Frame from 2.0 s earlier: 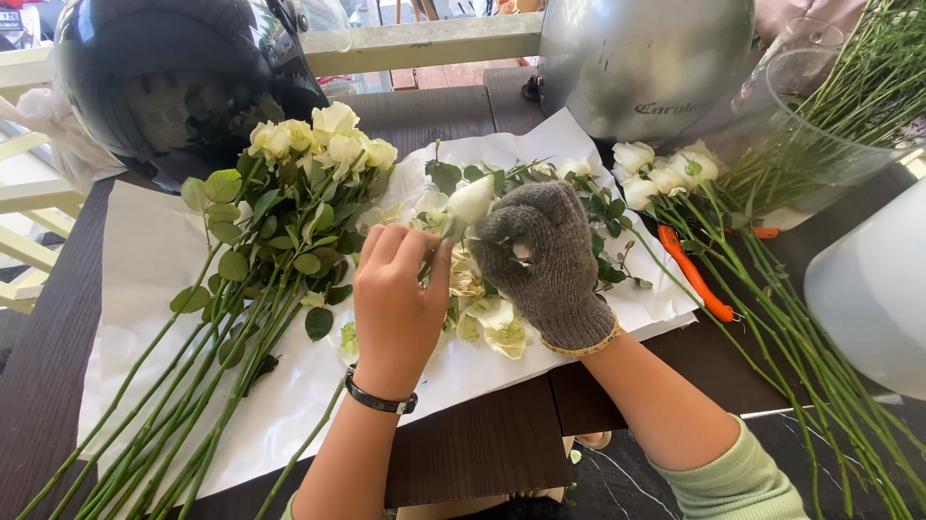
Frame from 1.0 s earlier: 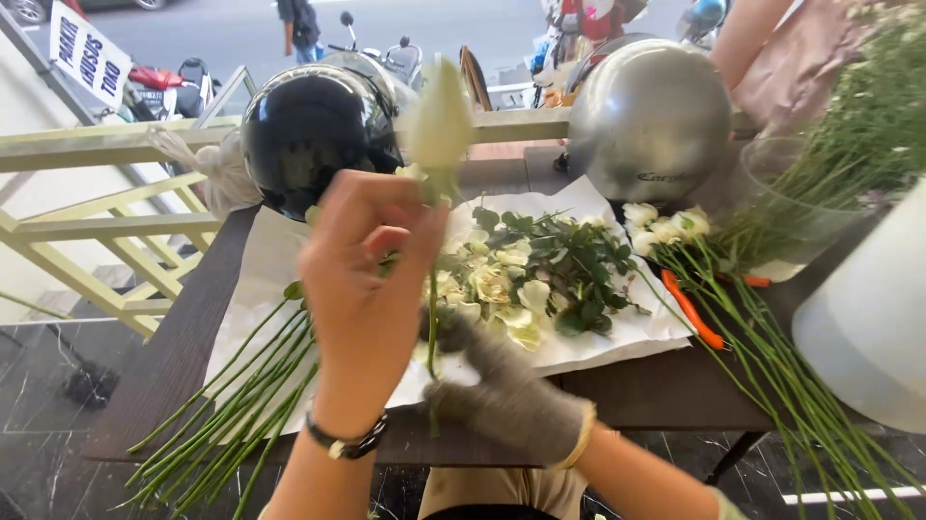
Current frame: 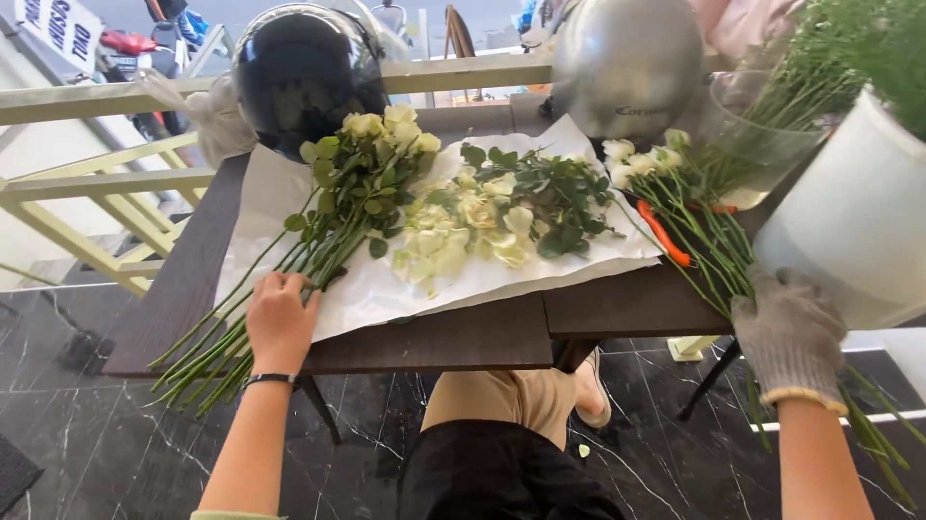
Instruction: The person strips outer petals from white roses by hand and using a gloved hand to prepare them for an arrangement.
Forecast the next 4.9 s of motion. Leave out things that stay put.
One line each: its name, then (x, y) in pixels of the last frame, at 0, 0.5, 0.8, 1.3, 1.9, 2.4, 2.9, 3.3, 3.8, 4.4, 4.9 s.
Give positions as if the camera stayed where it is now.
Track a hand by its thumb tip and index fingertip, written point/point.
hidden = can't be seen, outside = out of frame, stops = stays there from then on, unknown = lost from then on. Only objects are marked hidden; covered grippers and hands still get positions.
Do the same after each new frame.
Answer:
long-stemmed open white rose: (336, 238) (332, 199) (341, 227) (320, 223) (323, 230) (337, 224) (337, 223) (300, 248) (277, 256) (393, 251) (405, 246)
left hand: (315, 294)/(303, 287) (296, 281)/(292, 283) (294, 289)/(298, 288) (289, 285)/(298, 295) (291, 291)/(286, 285) (302, 296)/(306, 296) (300, 326)/(309, 320) (267, 356)/(267, 345) (263, 362)/(275, 353) (373, 333)/(379, 326) (383, 335)/(385, 326)
right hand: (736, 302)/(748, 277) (660, 348)/(672, 321) (566, 337)/(576, 307) (539, 357)/(540, 330) (517, 369)/(518, 344) (453, 333)/(457, 302) (334, 215)/(346, 227) (325, 215)/(326, 221) (327, 211)/(318, 205) (408, 243)/(410, 213) (472, 227)/(465, 221)

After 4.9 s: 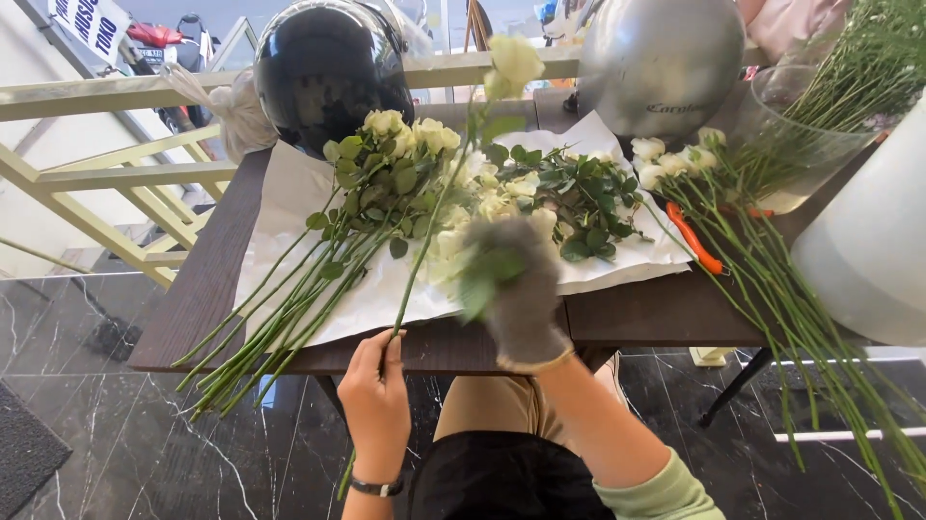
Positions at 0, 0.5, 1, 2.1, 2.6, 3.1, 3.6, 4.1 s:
long-stemmed open white rose: (422, 253) (451, 275) (467, 267) (461, 311) (397, 324) (448, 344) (455, 373) (431, 357)
left hand: (398, 344)/(401, 334) (396, 386)/(398, 376) (448, 338)/(447, 329) (445, 318)/(462, 330) (381, 354)/(393, 364) (431, 373)/(438, 367) (467, 373)/(450, 343) (434, 354)/(447, 373)
right hand: (491, 240)/(485, 235) (549, 185)/(554, 177) (498, 213)/(501, 210) (512, 354)/(527, 339) (611, 180)/(625, 167) (470, 337)/(473, 322) (486, 349)/(488, 324) (486, 342)/(497, 333)

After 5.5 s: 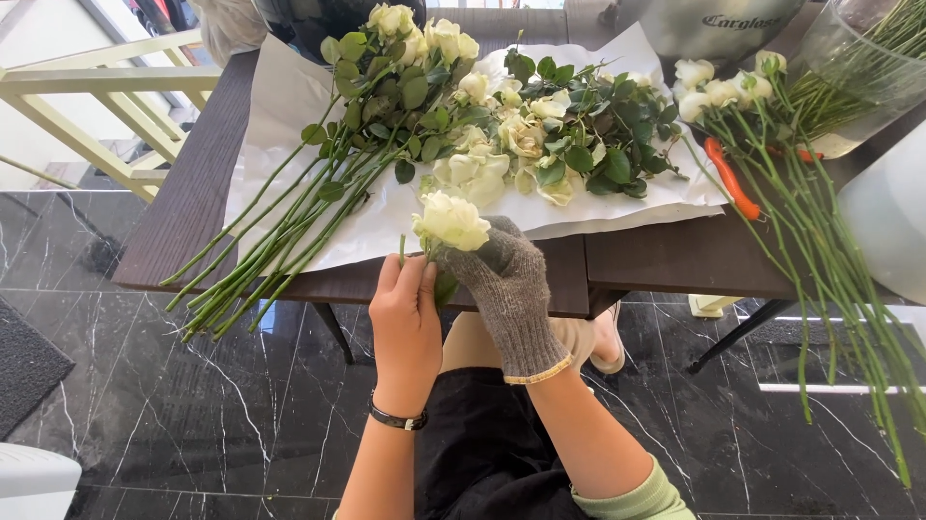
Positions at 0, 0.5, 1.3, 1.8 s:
long-stemmed open white rose: (433, 260) (431, 265) (416, 235) (403, 245)
left hand: (421, 265)/(437, 278) (424, 254)/(449, 276) (412, 228)/(434, 250) (397, 239)/(414, 258)
right hand: (439, 240)/(454, 221) (457, 251)/(460, 244) (418, 225)/(426, 215) (513, 158)/(513, 139)

